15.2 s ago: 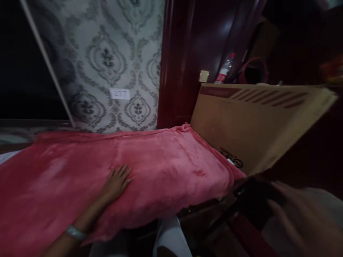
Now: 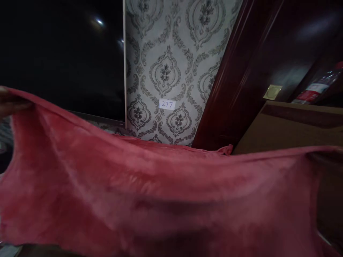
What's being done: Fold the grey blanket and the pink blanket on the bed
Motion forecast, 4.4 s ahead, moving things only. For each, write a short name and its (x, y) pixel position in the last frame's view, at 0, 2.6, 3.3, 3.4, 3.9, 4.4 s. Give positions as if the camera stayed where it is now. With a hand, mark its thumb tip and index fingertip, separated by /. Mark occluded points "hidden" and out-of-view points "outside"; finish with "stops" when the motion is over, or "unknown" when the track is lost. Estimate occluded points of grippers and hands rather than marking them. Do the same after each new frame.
pink fleece blanket: hidden (155, 181) (145, 182) (147, 182) (146, 183) (145, 180)

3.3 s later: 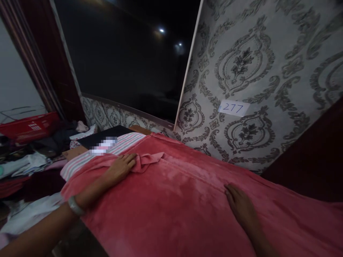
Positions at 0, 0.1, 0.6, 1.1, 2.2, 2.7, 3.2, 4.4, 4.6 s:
pink fleece blanket: (190, 201) (192, 201) (192, 204) (195, 205) (192, 202) (190, 202) (193, 202) (189, 198) (188, 193)
left hand: (130, 165)/(137, 162) (129, 167)/(134, 164) (131, 148)/(132, 145) (135, 170)/(132, 174) (131, 147)/(135, 145) (132, 133)/(134, 135) (134, 138)/(134, 131) (124, 138)/(124, 139) (126, 141)/(125, 143)
right hand: (227, 192)/(224, 187) (227, 192)/(224, 187) (227, 191)/(223, 187) (227, 191)/(224, 187) (227, 190)/(223, 186) (227, 190)/(224, 186) (228, 191)/(224, 186) (220, 196)/(218, 190) (223, 193)/(222, 193)

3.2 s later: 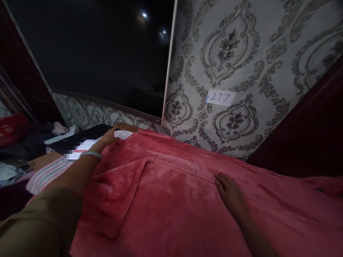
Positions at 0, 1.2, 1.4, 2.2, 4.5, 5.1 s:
pink fleece blanket: (185, 196) (181, 195) (179, 190) (178, 186) (218, 219) (216, 207)
left hand: (118, 137)/(118, 130) (104, 139)/(105, 140) (108, 141)/(107, 144) (113, 143)/(111, 145) (204, 168)/(206, 166) (198, 162)/(197, 162)
right hand: (218, 182)/(214, 177) (211, 188)/(209, 182) (214, 185)/(213, 184) (216, 176)/(215, 174) (278, 202)/(264, 189) (272, 187)/(262, 180)

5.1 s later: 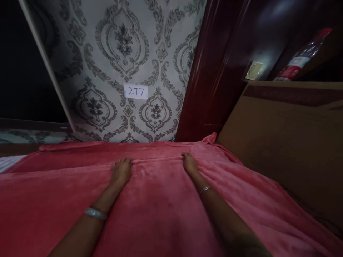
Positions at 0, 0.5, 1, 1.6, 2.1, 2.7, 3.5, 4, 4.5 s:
pink fleece blanket: (153, 196) (154, 194) (150, 189) (153, 189) (155, 186) (155, 187) (156, 182) (157, 183) (157, 185)
left hand: (130, 163)/(132, 163) (149, 176)/(153, 166) (150, 175)/(153, 165) (150, 174)/(153, 164) (149, 174)/(153, 165) (150, 174)/(154, 165) (148, 176)/(152, 165) stops
right hand: (185, 158)/(181, 155) (182, 164)/(177, 156) (240, 167)/(232, 161) (255, 179)/(249, 176) (245, 187)/(241, 185) (251, 169)/(248, 169) (234, 159)/(235, 159) (236, 146)/(236, 148) (231, 155)/(229, 153)

